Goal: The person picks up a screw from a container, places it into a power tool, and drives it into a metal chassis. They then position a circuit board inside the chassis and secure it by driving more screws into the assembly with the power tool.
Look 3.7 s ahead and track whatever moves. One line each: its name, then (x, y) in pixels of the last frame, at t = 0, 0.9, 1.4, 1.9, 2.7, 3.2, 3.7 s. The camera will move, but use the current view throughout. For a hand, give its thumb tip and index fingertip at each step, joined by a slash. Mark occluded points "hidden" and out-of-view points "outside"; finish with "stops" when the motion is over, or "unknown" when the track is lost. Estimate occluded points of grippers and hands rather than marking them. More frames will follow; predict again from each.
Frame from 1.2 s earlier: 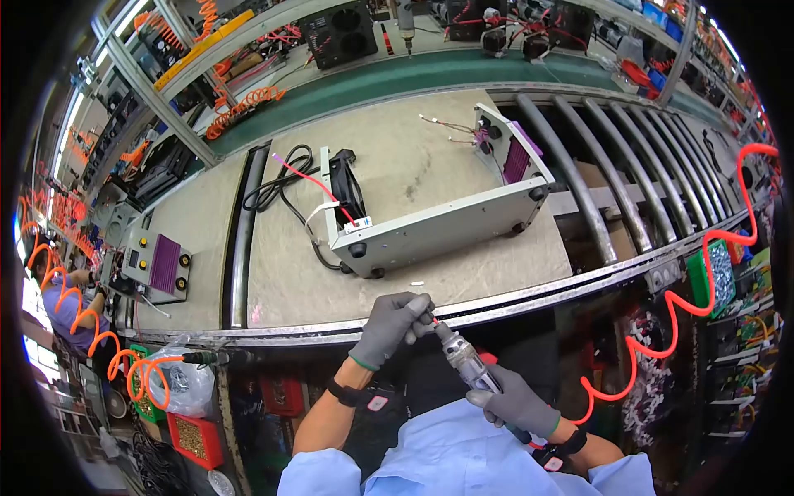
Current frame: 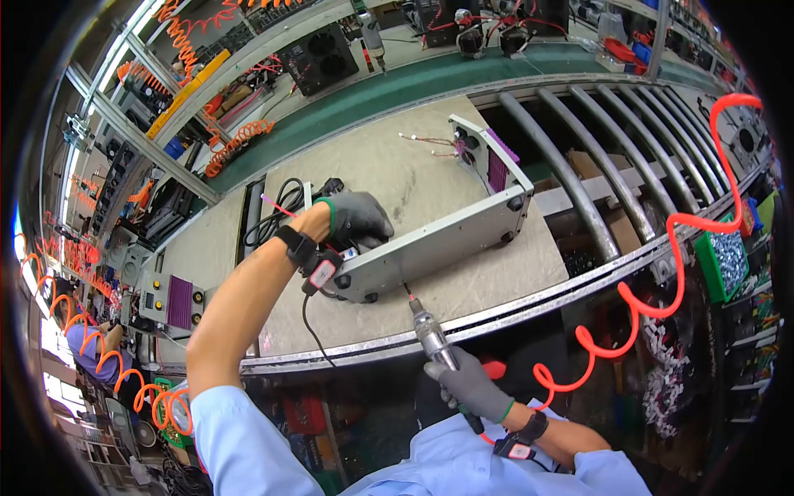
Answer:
silver pneumatic screwdriver: (433, 340) (436, 336) (432, 339) (432, 339) (432, 340) (446, 343) (628, 350)
grey metal chassis with purple panel: (428, 246) (433, 255) (431, 251) (433, 253) (433, 261) (432, 248) (457, 233)
left hand: (386, 237)/(385, 239) (390, 271)/(390, 272) (399, 266)/(393, 269) (402, 265)/(395, 271) (392, 275)/(384, 277) (410, 236)/(399, 245) (401, 256)/(391, 242)
right hand: (428, 368)/(435, 365) (434, 362)/(434, 357) (431, 368)/(435, 366) (430, 368)/(436, 366) (431, 365)/(436, 366) (452, 378)/(457, 366) (633, 364)/(639, 352)

